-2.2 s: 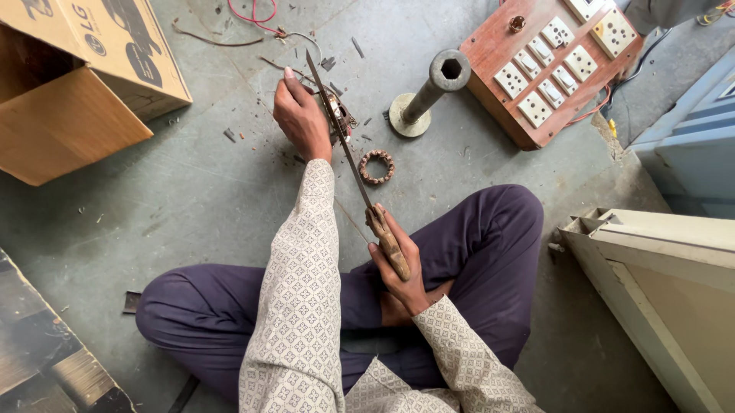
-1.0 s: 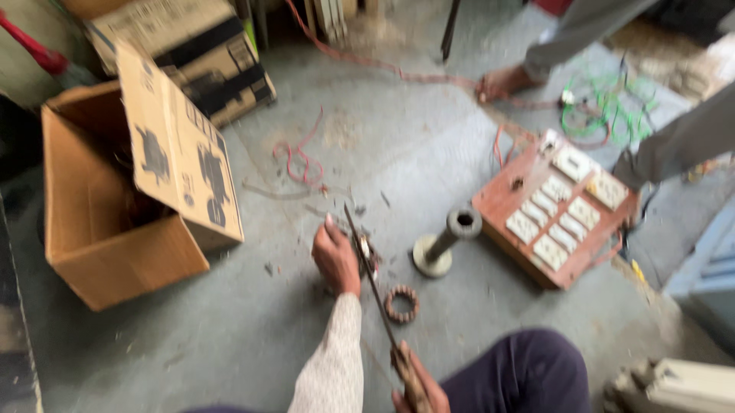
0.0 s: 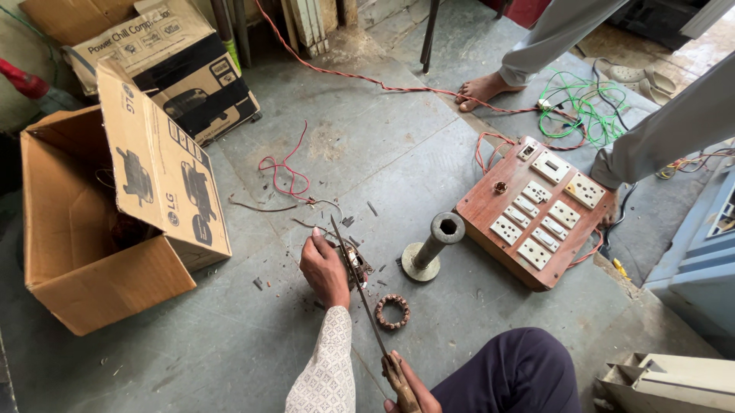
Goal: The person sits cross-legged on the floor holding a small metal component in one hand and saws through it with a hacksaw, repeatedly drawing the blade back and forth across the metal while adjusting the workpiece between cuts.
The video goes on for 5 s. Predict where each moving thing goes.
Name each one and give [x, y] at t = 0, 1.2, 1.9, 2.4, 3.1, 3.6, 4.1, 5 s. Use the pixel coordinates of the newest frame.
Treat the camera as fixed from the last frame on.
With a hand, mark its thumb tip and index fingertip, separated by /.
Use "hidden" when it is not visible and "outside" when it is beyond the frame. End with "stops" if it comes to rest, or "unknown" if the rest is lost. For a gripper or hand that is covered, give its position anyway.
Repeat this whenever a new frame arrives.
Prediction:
wooden-handled saw: [377, 333] [381, 351] [381, 345] [353, 289] [385, 352] [374, 329] [368, 311] [368, 326]
motor stator with copper windings: [350, 263] [337, 284] [351, 277] [346, 274] [348, 268] [351, 266] [352, 267] [347, 262]
left hand: [316, 230]/[328, 244] [310, 253]/[325, 265] [315, 247]/[327, 259] [317, 240]/[323, 259] [320, 237]/[324, 255] [322, 230]/[327, 249] stops
right hand: [387, 390]/[396, 350] outside/[409, 377] [396, 406]/[401, 368] [371, 349]/[370, 314] [400, 412]/[402, 372] [392, 393]/[393, 354] [386, 376]/[390, 342] [373, 354]/[372, 320]

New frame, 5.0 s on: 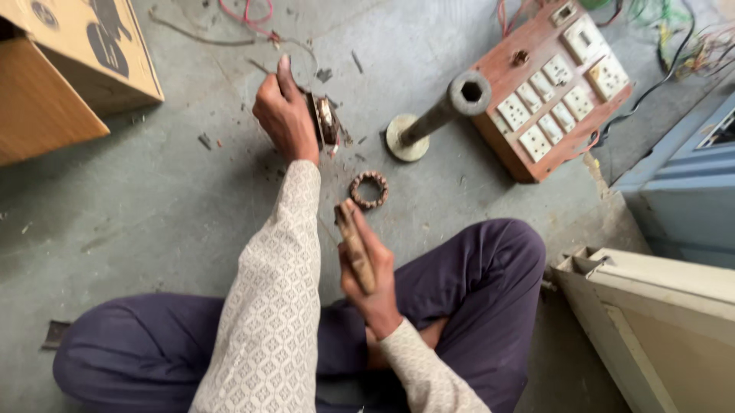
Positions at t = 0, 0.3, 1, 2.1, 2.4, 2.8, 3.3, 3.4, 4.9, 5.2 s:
wooden-handled saw: [343, 209] [356, 214] [369, 227] [361, 189] [360, 184] [351, 147] [356, 145] [360, 168] [361, 156] [377, 214]
motor stator with copper windings: [320, 119] [326, 122] [330, 128] [337, 126] [339, 120] [339, 118] [345, 119] [344, 116] stops
left hand: [281, 58]/[286, 95] [277, 61]/[291, 97] [290, 73]/[299, 107] [295, 65]/[300, 106] [296, 58]/[302, 97] [298, 58]/[308, 94] [303, 60]/[307, 97] [304, 59]/[309, 98] [309, 40]/[306, 84] [306, 42]/[303, 86]
right hand: [346, 243]/[351, 202] [374, 300]/[381, 252] [386, 305]/[391, 258] [382, 274]/[386, 226] [380, 271]/[391, 227] [366, 216]/[373, 174] [369, 223]/[379, 182] [376, 251]/[386, 207] [375, 236]/[383, 191] [377, 255]/[381, 203]

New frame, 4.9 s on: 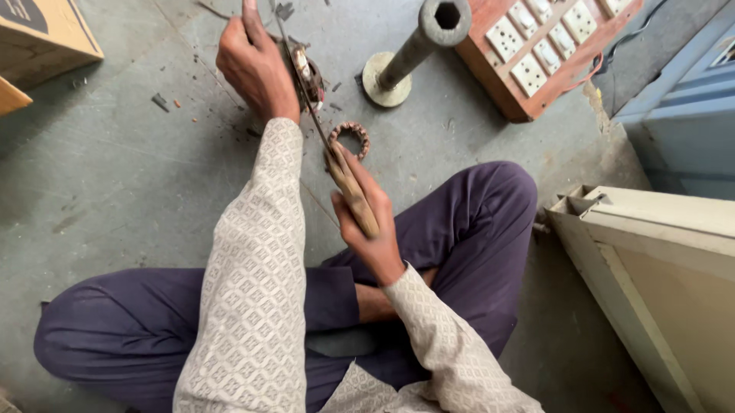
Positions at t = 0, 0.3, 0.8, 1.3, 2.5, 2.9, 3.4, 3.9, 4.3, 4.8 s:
wooden-handled saw: [317, 122] [337, 184] [348, 189] [358, 205] [318, 96] [340, 146] [346, 158] [362, 222] [366, 218] [358, 186]
motor stator with copper windings: [300, 76] [296, 71] [299, 69] [303, 69] [308, 61] stops
left hand: outside/[247, 43] outside/[245, 44] outside/[247, 45] outside/[251, 35] outside/[257, 30] stops
right hand: [340, 206]/[344, 159] [341, 226]/[340, 173] [355, 227]/[350, 176] [361, 248]/[362, 196] [336, 156]/[342, 105] [362, 231]/[368, 180] [365, 238]/[367, 186] [364, 260]/[368, 206] [371, 257]/[377, 207] [362, 236]/[368, 188]

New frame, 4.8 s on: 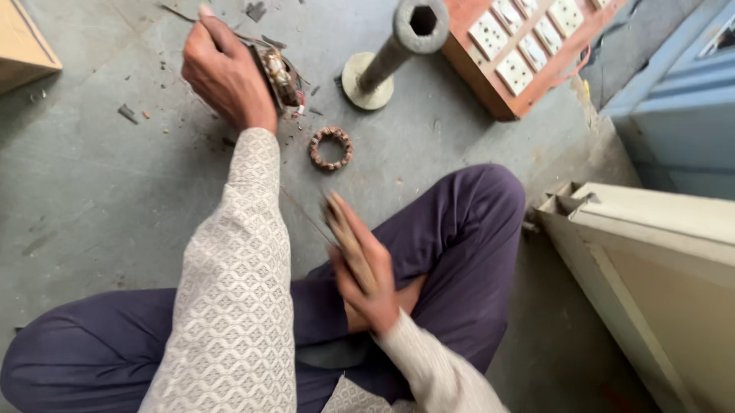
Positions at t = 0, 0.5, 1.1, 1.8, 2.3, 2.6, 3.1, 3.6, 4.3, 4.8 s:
wooden-handled saw: [328, 202] [311, 156] [335, 210] [278, 104] [291, 118] [328, 194] [318, 170] [300, 147] [306, 144] [303, 140]
left hand: outside/[218, 43] outside/[215, 42] outside/[208, 44] outside/[214, 34] outside/[218, 41] outside/[217, 37] outside/[207, 36] outside/[212, 25] outside/[211, 18] unknown
right hand: [335, 251]/[337, 204] [337, 242]/[341, 195] [358, 285]/[367, 233] [309, 196]/[302, 149] [321, 210]/[324, 159] [351, 278]/[354, 228] [345, 268]/[350, 219] [327, 233]/[333, 188] [333, 228]/[338, 177] [330, 225]/[333, 178]

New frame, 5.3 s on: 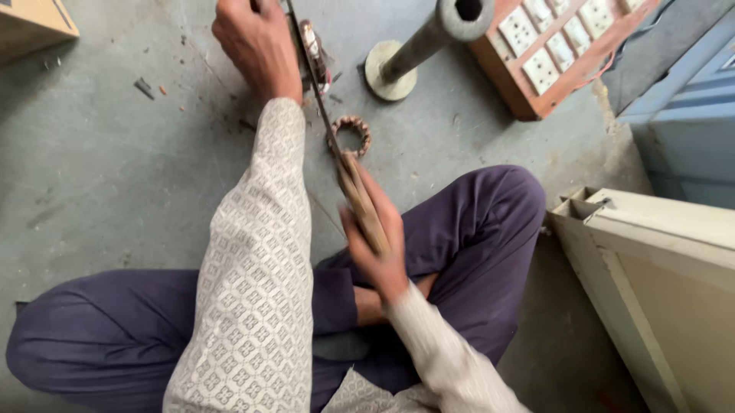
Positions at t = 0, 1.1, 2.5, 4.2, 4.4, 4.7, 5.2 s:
wooden-handled saw: [328, 126] [309, 54] [329, 129] [344, 144] [334, 135] [344, 127] [357, 137]
motor stator with copper windings: [308, 56] [312, 52] [311, 50] hidden [302, 37] [293, 31] [290, 39]
left hand: outside outside/[254, 12] outside unknown
right hand: [344, 208]/[350, 158] [326, 147]/[339, 101] [342, 207]/[351, 154] [354, 235]/[367, 196] [352, 234]/[365, 191] [369, 227]/[379, 184] [376, 234]/[390, 190]

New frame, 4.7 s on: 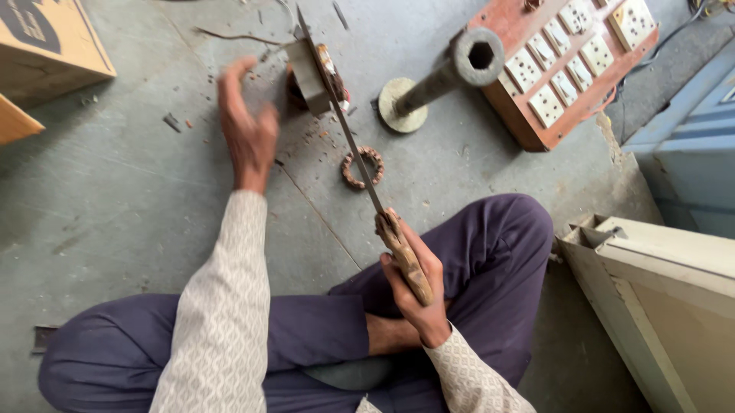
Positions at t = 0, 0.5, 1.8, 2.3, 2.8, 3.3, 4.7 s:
wooden-handled saw: [359, 163] [371, 171] [355, 186] [365, 184] [414, 126] [383, 136] [349, 140]
motor stator with copper windings: [314, 77] [311, 83] [305, 92] [315, 91] [315, 90] [316, 87] [311, 82]
left hand: [274, 92]/[251, 53] [339, 119]/[288, 42] [322, 125]/[279, 49] [281, 48]/[282, 64] [280, 46]/[286, 56] [276, 42]/[283, 55] [273, 42]/[281, 52]
right hand: [382, 257]/[393, 216] [389, 264]/[402, 221] [375, 275]/[388, 231] [391, 276]/[404, 227] [445, 254]/[461, 183] [408, 237]/[423, 182] [381, 239]/[394, 188]

